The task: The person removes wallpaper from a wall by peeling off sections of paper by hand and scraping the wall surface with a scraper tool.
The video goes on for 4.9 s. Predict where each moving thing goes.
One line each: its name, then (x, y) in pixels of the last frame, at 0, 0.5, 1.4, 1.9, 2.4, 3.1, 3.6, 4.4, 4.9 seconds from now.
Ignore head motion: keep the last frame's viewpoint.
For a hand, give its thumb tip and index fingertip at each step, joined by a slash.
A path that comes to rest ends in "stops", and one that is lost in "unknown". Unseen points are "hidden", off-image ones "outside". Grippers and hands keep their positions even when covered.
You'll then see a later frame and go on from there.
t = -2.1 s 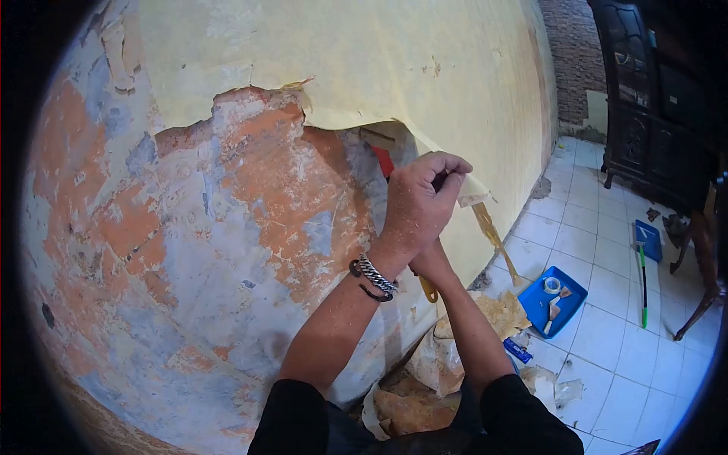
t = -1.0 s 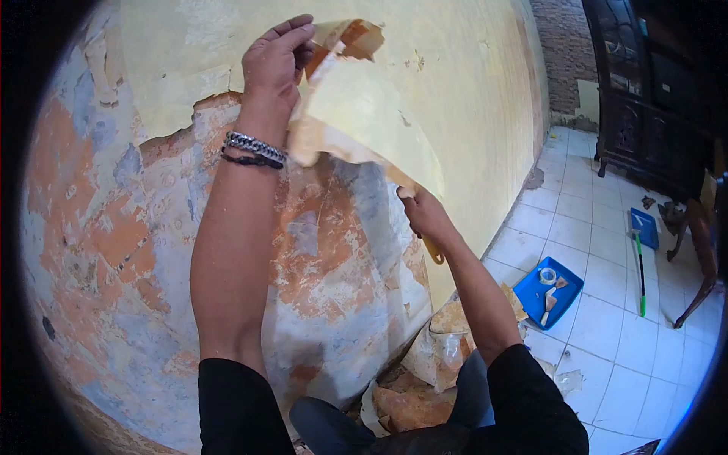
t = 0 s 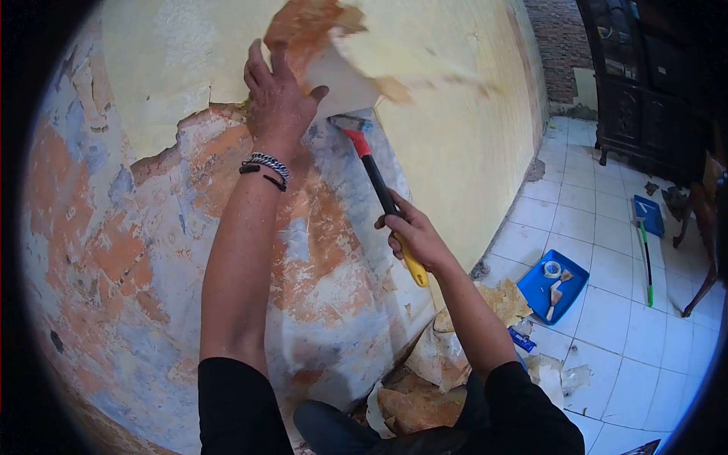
long-handled red, black and yellow scraper: (379, 188) (419, 283) (351, 132) hidden hidden (457, 243) (389, 229) (328, 201) (323, 203)
pale yellow wallpaper strip: (358, 57) (384, 177) (382, 153) (316, 153) (376, 196) (414, 149) (416, 151) (361, 134) (361, 135)
left hand: (318, 82)/(284, 45) (353, 140)/(360, 129) (305, 68)/(304, 61) (255, 93)/(254, 78) (330, 187)/(302, 165) (396, 143)/(386, 155) (390, 129)/(382, 130) (394, 172)/(381, 173) (396, 169)/(383, 160)
right hand: (389, 221)/(389, 193) (396, 241)/(392, 232) (397, 196)/(397, 182) (390, 187)/(386, 173) (434, 270)/(438, 256) (454, 264)/(459, 255) (393, 268)/(398, 232) (368, 262)/(366, 256) (372, 270)/(367, 260)

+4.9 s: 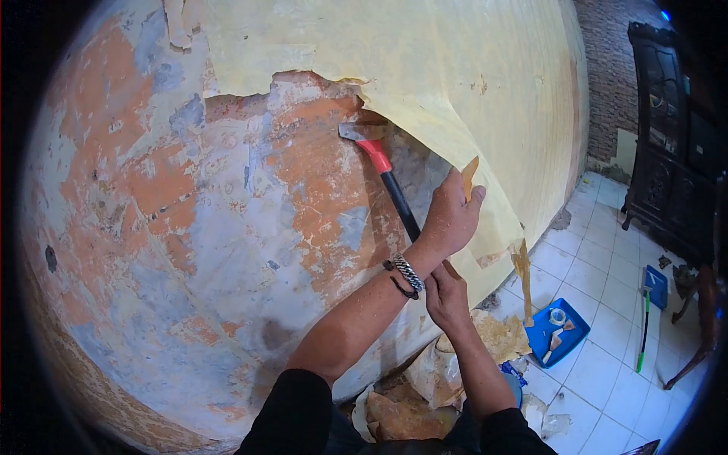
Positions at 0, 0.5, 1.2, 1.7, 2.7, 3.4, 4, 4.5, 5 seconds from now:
long-handled red, black and yellow scraper: (397, 199) (397, 190) (403, 174) (421, 167) hidden hidden (481, 218) (479, 219) (485, 215)
pale yellow wallpaper strip: (457, 148) (460, 148) (467, 146) (472, 143) (491, 187) (441, 215) (400, 189) (357, 186) (390, 317)
left hand: (482, 187)/(469, 175) (482, 188)/(469, 176) (490, 186)/(475, 184) (491, 187)/(480, 175) (485, 184)/(476, 178) (416, 197)/(413, 179) (372, 223)/(371, 208) (324, 244)/(323, 226) (373, 385)/(374, 381)
right hand: (427, 273)/(424, 263) (413, 263)/(418, 235) (416, 242)/(423, 208) (426, 239)/(426, 223) (452, 215)/(454, 199) (459, 258)/(459, 243) (484, 273)/(493, 251) stops

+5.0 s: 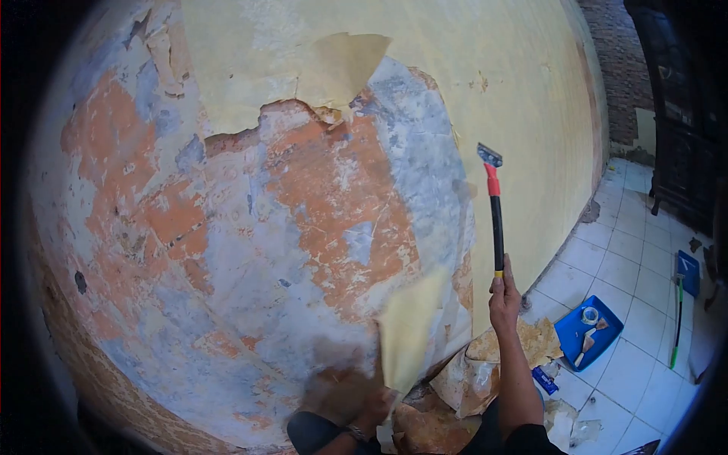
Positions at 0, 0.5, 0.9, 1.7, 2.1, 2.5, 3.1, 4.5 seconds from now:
long-handled red, black and yellow scraper: (496, 218) (470, 226) (435, 225) (433, 222) (373, 167) (332, 97) (317, 89) (266, 136)
pale yellow wallpaper strip: (409, 328) (463, 380) (416, 396) stops
large yellow wallpaper sheet with patterned edge: (313, 63) (313, 63) (313, 63) (304, 49) (295, 54) (278, 59) (260, 68) (249, 53)
left hand: (393, 395)/(394, 392) (421, 409)/(425, 400) (403, 358)/(397, 336) (313, 66)/(306, 67) (280, 54)/(273, 52) (249, 44)/(244, 46) (209, 72)/(206, 82) (240, 70)/(243, 77)
right hand: (498, 279)/(507, 257) (487, 290)/(494, 265) (459, 291)/(463, 263) (462, 291)/(466, 261) (415, 235)/(413, 198) (375, 167)/(372, 131) (362, 143)/(358, 108) (282, 167)/(279, 125)

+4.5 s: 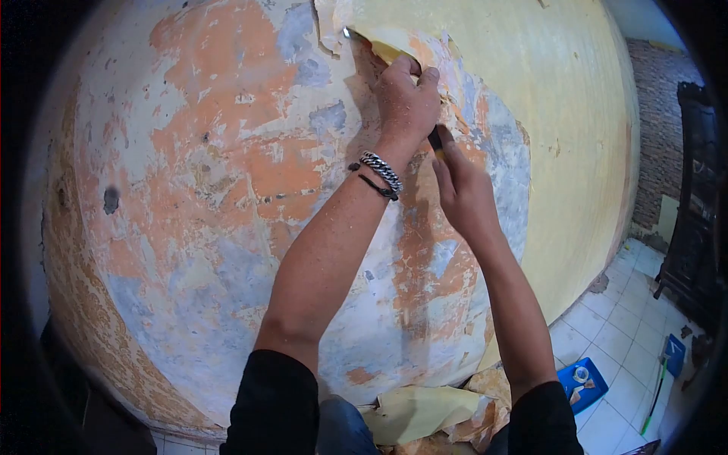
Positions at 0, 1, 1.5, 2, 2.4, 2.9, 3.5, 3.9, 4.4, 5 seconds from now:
long-handled red, black and yellow scraper: (435, 139) (363, 83) (370, 45) (376, 38) (434, 132) (461, 119) (471, 139) hidden hidden hidden
large yellow wallpaper sheet with patterned edge: (404, 51) (394, 35) (415, 29) (424, 34) (420, 62) (385, 96) (411, 60) (437, 56) (435, 44) (431, 15)
left hand: (433, 70)/(425, 76) (436, 57)/(425, 63) (443, 55)/(434, 59) (447, 54)/(440, 61) (430, 78)/(424, 85) (390, 107)/(378, 88) (412, 48)/(358, 53) (439, 43)/(425, 56) (433, 32)/(425, 54) (434, 1)/(432, 29)
right hand: (442, 172)/(449, 135) (424, 169)/(425, 129) (417, 126)/(420, 120) (425, 130)/(428, 115) (445, 173)/(450, 140) (487, 185)/(488, 156) (499, 154)/(492, 157) (490, 154)/(480, 148) (466, 159)/(465, 156) (471, 105)/(468, 106)

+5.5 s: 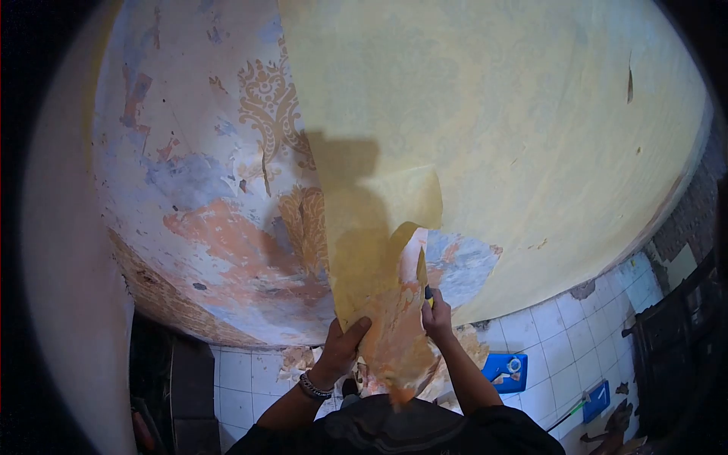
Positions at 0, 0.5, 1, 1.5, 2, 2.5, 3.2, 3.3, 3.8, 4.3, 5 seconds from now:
long-handled red, black and yellow scraper: (428, 295) hidden hidden hidden hidden (350, 228) (327, 248) (328, 247) (344, 303) (326, 251) (327, 254)
large yellow wallpaper sheet with patterned edge: (378, 273) (384, 268) (385, 265) (389, 263) (390, 251) (391, 231) (371, 233) (372, 238) (380, 233) (316, 202) (315, 192)
left hand: (365, 320)/(373, 308) (365, 327)/(372, 315) (368, 339)/(370, 323) (372, 340)/(375, 327) (356, 332)/(365, 312) (375, 260)/(385, 252) (352, 286)/(363, 282) (344, 289)/(355, 287) (234, 247)/(251, 249) (244, 180)/(253, 193) (248, 172)/(260, 185)
right hand: (420, 296)/(424, 285) (416, 280)/(418, 269) (413, 283)/(418, 269) (416, 298)/(419, 283) (420, 306)/(423, 291) (385, 304)/(386, 287) (338, 323)/(350, 298) (329, 325)/(339, 301) (338, 318)/(344, 292) (343, 316)/(347, 292) (332, 310)/(338, 285)

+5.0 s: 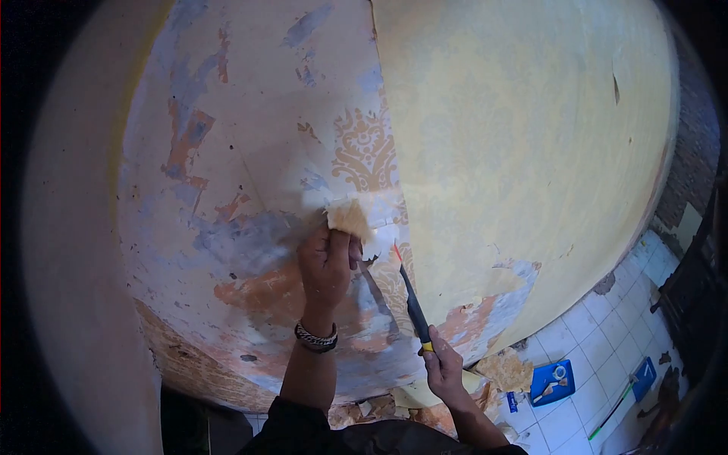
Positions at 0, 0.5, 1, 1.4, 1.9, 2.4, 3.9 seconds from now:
long-handled red, black and yellow scraper: (412, 300) (407, 300) (410, 306) (412, 312) (404, 321) (400, 326) hidden
large yellow wallpaper sheet with patterned edge: (421, 239) (423, 239) (422, 238) (419, 235) (413, 232) (416, 232) (445, 248)
left hand: (345, 228)/(356, 240) (345, 223)/(355, 244) (348, 227)/(355, 249) (349, 229)/(357, 252) (359, 226)/(353, 248) (357, 228)/(350, 253) (435, 259)/(419, 228)
right hand: (426, 352)/(431, 326) (421, 351)/(425, 325) (420, 348)/(425, 321) (420, 351)/(427, 321) (403, 361)/(410, 328) (398, 354)/(406, 323) (448, 374)/(444, 365)

